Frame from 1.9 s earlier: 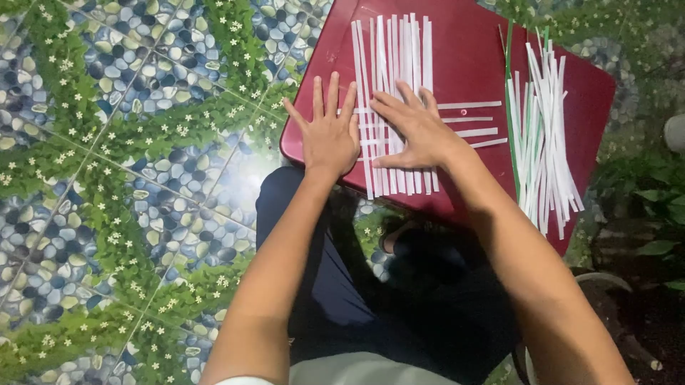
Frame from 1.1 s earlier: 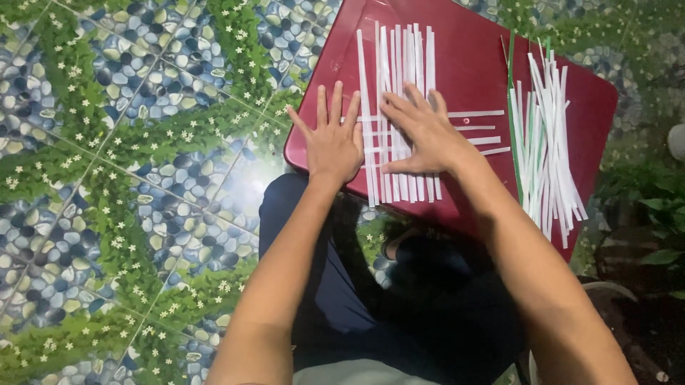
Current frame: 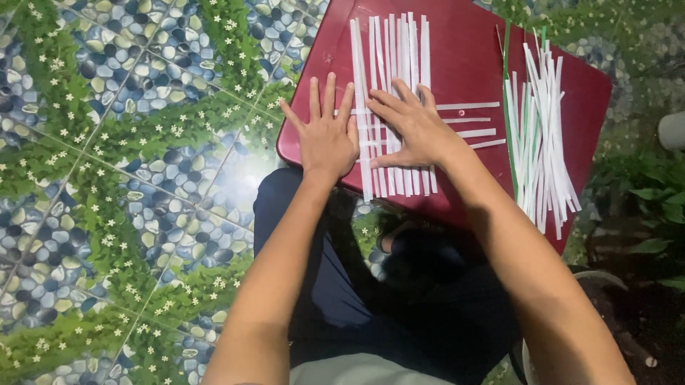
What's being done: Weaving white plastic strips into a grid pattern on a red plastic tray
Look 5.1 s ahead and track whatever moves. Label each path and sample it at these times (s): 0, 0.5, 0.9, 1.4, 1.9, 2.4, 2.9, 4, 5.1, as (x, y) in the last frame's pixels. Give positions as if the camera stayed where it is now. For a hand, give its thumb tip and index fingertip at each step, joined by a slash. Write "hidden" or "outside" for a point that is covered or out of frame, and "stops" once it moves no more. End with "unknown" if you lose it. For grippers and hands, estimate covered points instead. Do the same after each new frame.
left hand: (353, 118)/(353, 85) (353, 117)/(352, 85) (353, 118)/(351, 82) (354, 118)/(352, 82) (353, 118)/(352, 81) (354, 119)/(352, 81) (353, 119)/(352, 82) (378, 119)/(374, 83) (376, 119)/(373, 83)
right hand: (369, 172)/(369, 106) (374, 167)/(370, 110) (381, 165)/(369, 108) (376, 170)/(367, 94) (378, 171)/(378, 81) (386, 166)/(386, 86) (379, 167)/(377, 83) (388, 163)/(382, 103) (401, 163)/(390, 103)

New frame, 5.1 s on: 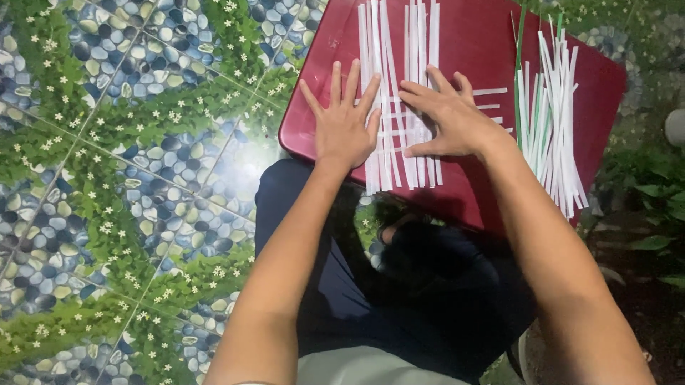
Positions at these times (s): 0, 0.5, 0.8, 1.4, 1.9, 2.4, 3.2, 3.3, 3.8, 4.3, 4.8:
right hand: (407, 156)/(397, 93) (402, 158)/(394, 87) (403, 164)/(394, 105) (414, 159)/(412, 143) (408, 156)/(409, 145) (403, 154)/(399, 141) (401, 141)/(394, 115) (402, 139)/(393, 114) (410, 136)/(397, 114) (419, 139)/(408, 111) (422, 137)/(412, 111)

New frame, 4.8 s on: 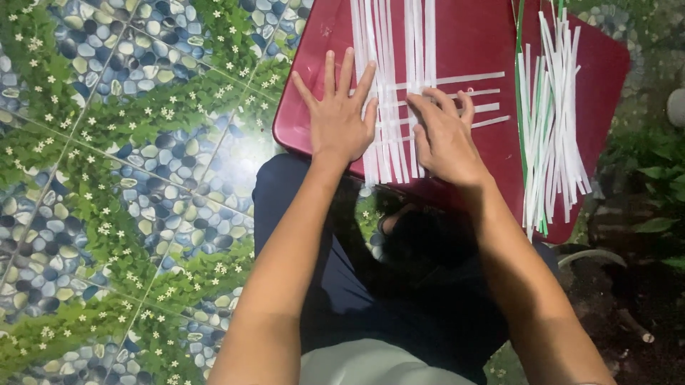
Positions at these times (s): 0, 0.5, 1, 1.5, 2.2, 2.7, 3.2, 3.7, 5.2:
left hand: (378, 99)/(375, 59) (378, 98)/(375, 58) (378, 98)/(374, 58) (377, 99)/(374, 58) (378, 97)/(376, 59) (378, 98)/(376, 59) (377, 98)/(375, 59) (378, 96)/(376, 58) (367, 92)/(359, 54)
right hand: (420, 127)/(409, 100) (420, 132)/(406, 104) (421, 134)/(408, 106) (431, 130)/(426, 100) (423, 131)/(422, 108) (418, 139)/(426, 111) (405, 143)/(414, 115) (391, 131)/(404, 95) (373, 136)/(410, 90)

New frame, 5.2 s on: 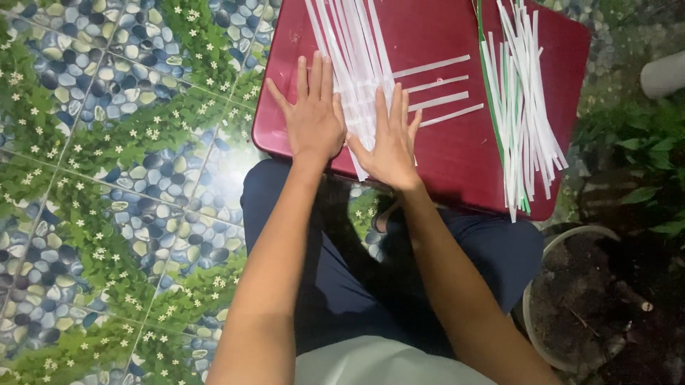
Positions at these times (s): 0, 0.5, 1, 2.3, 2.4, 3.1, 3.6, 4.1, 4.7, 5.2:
white plastic strip: hidden hidden hidden (503, 101) (513, 101) (504, 170) (465, 174) (460, 173) (490, 178) (455, 173)
left hand: (338, 92)/(327, 57) (339, 93)/(332, 56) (375, 64)/(362, 14) (421, 120)/(410, 82) (422, 120)/(410, 82) (408, 117)/(406, 83) stops
right hand: (349, 134)/(380, 87) (349, 134)/(377, 91) (419, 123)/(452, 83) (516, 149)/(517, 153) (534, 144)/(533, 147) (511, 194)/(512, 191) (475, 199)/(473, 190) (471, 196)/(470, 191) (499, 201)/(496, 192) (468, 195)/(461, 189)

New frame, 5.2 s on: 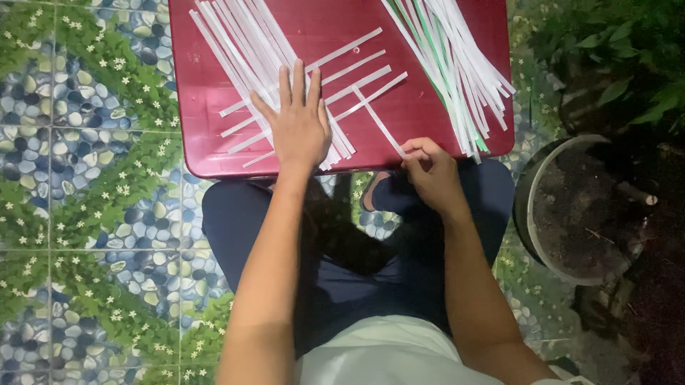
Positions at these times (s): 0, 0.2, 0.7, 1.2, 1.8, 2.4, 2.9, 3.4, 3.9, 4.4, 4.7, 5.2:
white plastic strip: (391, 139) (378, 130) (381, 117) (392, 115) (366, 116) (371, 105) (370, 101) (366, 90) (339, 94) (317, 86) (308, 74) (306, 73)
left hand: (323, 100)/(317, 67) (324, 101)/(317, 67) (323, 101)/(316, 67) (322, 102)/(318, 68) (322, 99)/(306, 65) stops
right hand: (409, 156)/(402, 152) (396, 152)/(390, 147) (404, 137)/(394, 133) (411, 136)/(402, 129) (390, 139)/(377, 131) (392, 124)/(386, 121) (390, 120)/(388, 115) (379, 108)/(378, 109) (379, 146)/(382, 136) (357, 135)/(352, 125) (342, 124)/(343, 120) (346, 125)/(343, 122)

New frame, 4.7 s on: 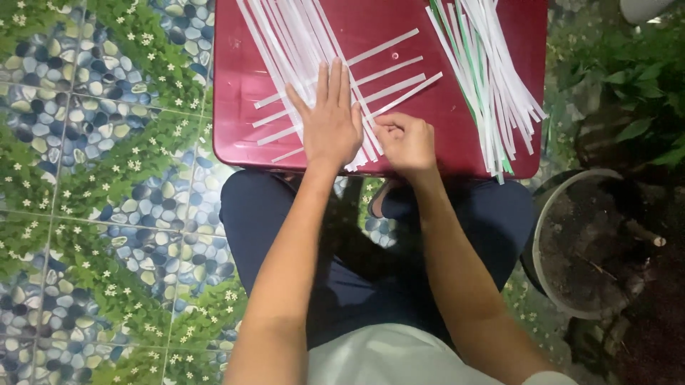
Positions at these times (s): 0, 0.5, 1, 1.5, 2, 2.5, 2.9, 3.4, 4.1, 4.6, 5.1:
white plastic strip: hidden hidden hidden hidden hidden hidden hidden hidden (502, 75) (500, 77) (510, 97)
left hand: (358, 102)/(345, 65) (359, 102)/(345, 64) (358, 102)/(345, 65) (358, 99)/(346, 64) (351, 99)/(338, 64) (354, 98)/(338, 65) (350, 99)/(338, 66) (349, 108)/(345, 67) (344, 110)/(339, 67) stops
right hand: (376, 128)/(376, 124) (380, 130)/(376, 126) (378, 130)/(375, 124) (383, 106)/(376, 96) (372, 100)/(359, 84) (372, 107)/(360, 87) (375, 103)/(366, 86) (467, 96)/(463, 73) (500, 122)/(505, 120) (514, 127)/(509, 131) (549, 143)/(537, 138)

